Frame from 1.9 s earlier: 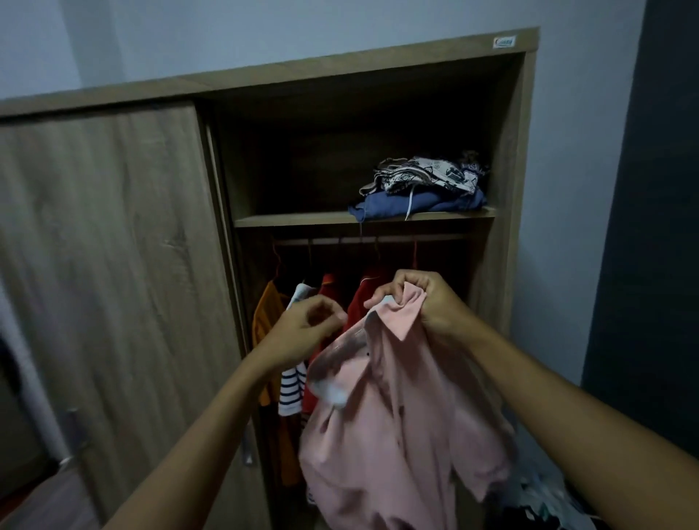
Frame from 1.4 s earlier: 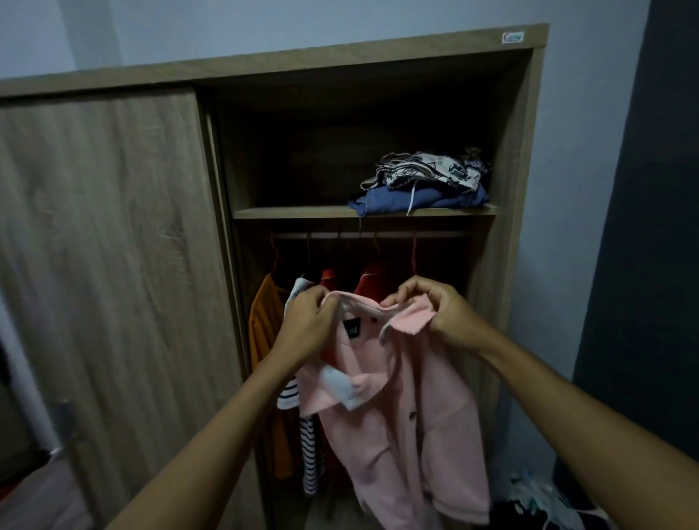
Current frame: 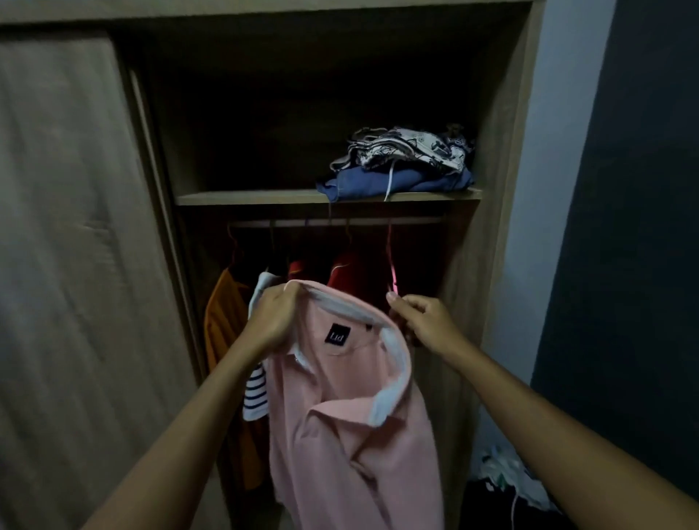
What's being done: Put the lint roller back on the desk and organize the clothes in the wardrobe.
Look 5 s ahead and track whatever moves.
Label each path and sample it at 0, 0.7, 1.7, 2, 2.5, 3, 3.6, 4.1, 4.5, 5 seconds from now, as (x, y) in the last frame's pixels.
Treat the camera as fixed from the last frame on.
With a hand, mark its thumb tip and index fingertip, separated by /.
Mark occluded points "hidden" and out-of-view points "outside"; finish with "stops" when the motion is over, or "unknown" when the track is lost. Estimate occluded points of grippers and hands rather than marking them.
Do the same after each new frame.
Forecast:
pink polo shirt: (352, 421) (301, 360) (348, 423) (387, 450) (453, 456) (486, 467) (457, 464) (431, 455) (462, 471) (415, 449)
pink plastic hanger: (393, 282) (365, 262) (445, 389) (653, 433) hidden (684, 419) (610, 422) (509, 369) (490, 344) (426, 304)
left hand: (296, 283)/(309, 296) (314, 260)/(312, 276) (359, 286)/(356, 304) (387, 276)/(383, 299) (442, 242)/(458, 258) (373, 290)/(356, 277) (377, 301)/(382, 321) (406, 274)/(376, 331) (409, 273)/(390, 297) (361, 252)/(349, 303)
right hand: (388, 299)/(398, 324) (384, 279)/(396, 282) (446, 371)/(445, 370) (595, 317)/(513, 329) (617, 275)/(560, 304) (530, 353)/(556, 373) (544, 270)/(557, 298) (460, 247)/(463, 258) (437, 217)/(444, 230) (506, 289)/(541, 313)

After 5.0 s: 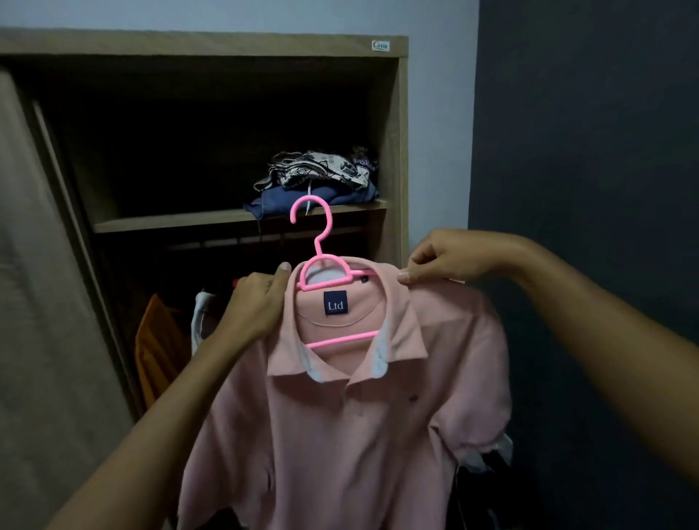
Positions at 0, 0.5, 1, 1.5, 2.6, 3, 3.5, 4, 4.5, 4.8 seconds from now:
pink polo shirt: (349, 421) (436, 411) (347, 364) (341, 345) (349, 358) (337, 369) stops
pink plastic hanger: (328, 286) (349, 312) (319, 262) (328, 237) (335, 248) (323, 249) hidden hidden hidden hidden
wooden sliding wardrobe door: (49, 339) (49, 339) (49, 339) (49, 339) (49, 339) (49, 339) (49, 339) outside (37, 370) (128, 358)
left hand: (285, 260)/(280, 305) (280, 283)/(273, 306) (295, 289)/(283, 302) (296, 302)/(283, 305) (302, 296)/(287, 301) (216, 291)/(201, 275) (75, 366)/(47, 344) (94, 385)/(56, 364) (145, 384)/(110, 358) (204, 381)/(174, 351)
right hand: (397, 275)/(424, 290) (387, 287)/(408, 292) (344, 271)/(348, 283) (343, 261)/(346, 271) (342, 276)/(352, 273) (267, 303)/(274, 297) (146, 467)/(156, 469) (138, 486)/(143, 500) (195, 476)/(200, 497) (268, 458)/(273, 474)

